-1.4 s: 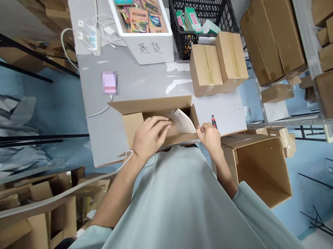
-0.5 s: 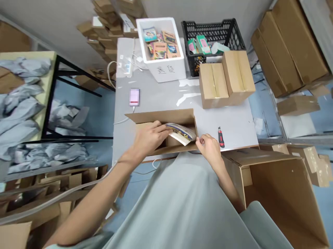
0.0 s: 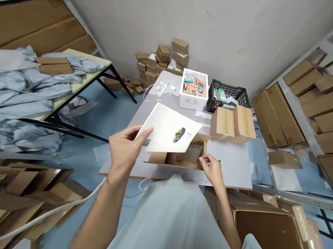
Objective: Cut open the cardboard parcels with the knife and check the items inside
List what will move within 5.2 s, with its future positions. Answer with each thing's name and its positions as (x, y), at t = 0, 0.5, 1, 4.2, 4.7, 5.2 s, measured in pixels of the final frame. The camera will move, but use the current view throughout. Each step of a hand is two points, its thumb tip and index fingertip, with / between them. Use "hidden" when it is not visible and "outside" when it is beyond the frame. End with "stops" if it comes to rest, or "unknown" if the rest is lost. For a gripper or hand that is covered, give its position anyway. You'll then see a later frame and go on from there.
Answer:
open cardboard box: (180, 154) (169, 154) stops
white illustrated book: (171, 130) (176, 118) (184, 121) (189, 118) (203, 130) (193, 126)
left hand: (154, 127)/(150, 129) (161, 134)/(163, 131) (175, 148)/(181, 146) (174, 123)/(173, 119) (214, 146)/(218, 146) (191, 129)/(192, 123)
right hand: (200, 157)/(200, 160) (197, 122)/(197, 124) (200, 120)/(198, 122) (204, 119)/(203, 117) (192, 133)/(181, 137) (202, 122)/(196, 122)

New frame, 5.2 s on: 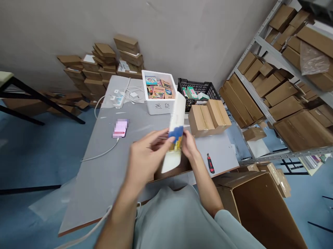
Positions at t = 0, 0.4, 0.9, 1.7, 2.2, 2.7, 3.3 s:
white illustrated book: (175, 133) (173, 146) (172, 138) (185, 133) (195, 138) (179, 163) (183, 138)
left hand: (174, 138)/(173, 131) (143, 142)/(150, 144) (145, 143)/(148, 136) (160, 130)/(164, 129) (208, 153)/(214, 141) unknown
right hand: (182, 125)/(176, 128) (187, 142)/(191, 140) (194, 138)/(195, 128) (197, 130)/(185, 142) (181, 146)/(179, 139) (198, 162)/(193, 152) (204, 144)/(199, 135)

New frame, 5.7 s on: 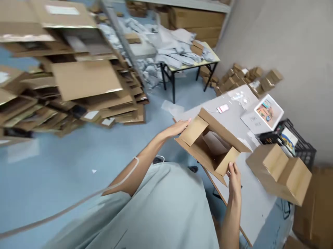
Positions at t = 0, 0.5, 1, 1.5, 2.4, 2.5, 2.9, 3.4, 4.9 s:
open cardboard box: (211, 144) (82, 110) (24, 53) (36, 52) (27, 43) (27, 43) hidden hidden hidden
long taped cardboard parcel: (294, 181) (294, 181) (294, 181) (294, 181) (294, 181) (294, 181) (294, 181) (294, 181) (306, 216)
left hand: (191, 119)/(192, 124) (8, 107)/(54, 113) outside (10, 75)/(24, 79) (75, 82)/(75, 89) (115, 97)/(111, 103) (179, 145)/(172, 149) (231, 176)/(225, 174) (304, 191)/(294, 184)
right hand: (229, 162)/(228, 157) (139, 114)/(144, 114) unknown

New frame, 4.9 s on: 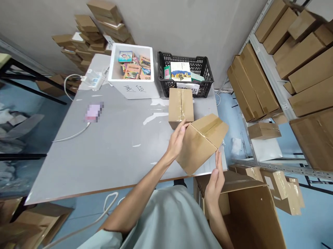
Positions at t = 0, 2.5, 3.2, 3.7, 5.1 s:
long taped cardboard parcel: (202, 143) (129, 154) (103, 160) (111, 157) (125, 155)
left hand: (182, 125)/(187, 119) (83, 176)/(104, 169) (24, 181)/(69, 160) (49, 172)/(80, 158) unknown
right hand: (213, 169)/(219, 152) (167, 157)/(168, 155) (160, 154)/(159, 147) (158, 152)/(161, 145) (158, 158)/(160, 154)

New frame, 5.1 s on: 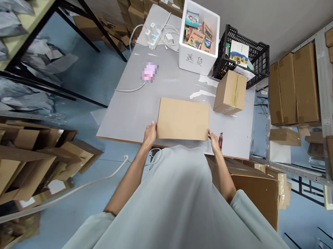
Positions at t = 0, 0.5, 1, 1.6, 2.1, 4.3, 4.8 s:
long taped cardboard parcel: (183, 120) (183, 119) (181, 118) (180, 121) (180, 119) (182, 121) (173, 115)
right hand: (210, 130)/(206, 128) (207, 134)/(202, 136) (218, 128)/(210, 123) (216, 130)/(208, 127) unknown

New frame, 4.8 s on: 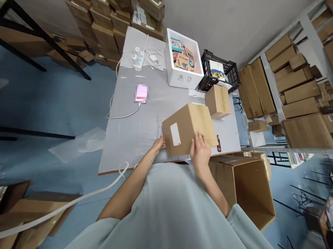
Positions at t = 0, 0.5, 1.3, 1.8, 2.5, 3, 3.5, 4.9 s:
long taped cardboard parcel: (188, 130) (183, 134) (184, 131) (184, 131) (184, 131) (182, 131) (183, 130) (188, 137)
small taped cardboard parcel: (218, 101) (218, 101) (218, 101) (220, 103) (229, 103) stops
red and black utility knife: (219, 143) (219, 143) (219, 143) (219, 143) (219, 143) (217, 138) (210, 143) (180, 136)
right hand: (194, 142)/(194, 133) (197, 148)/(196, 139) (221, 118)/(222, 116) (224, 113)/(226, 113) unknown

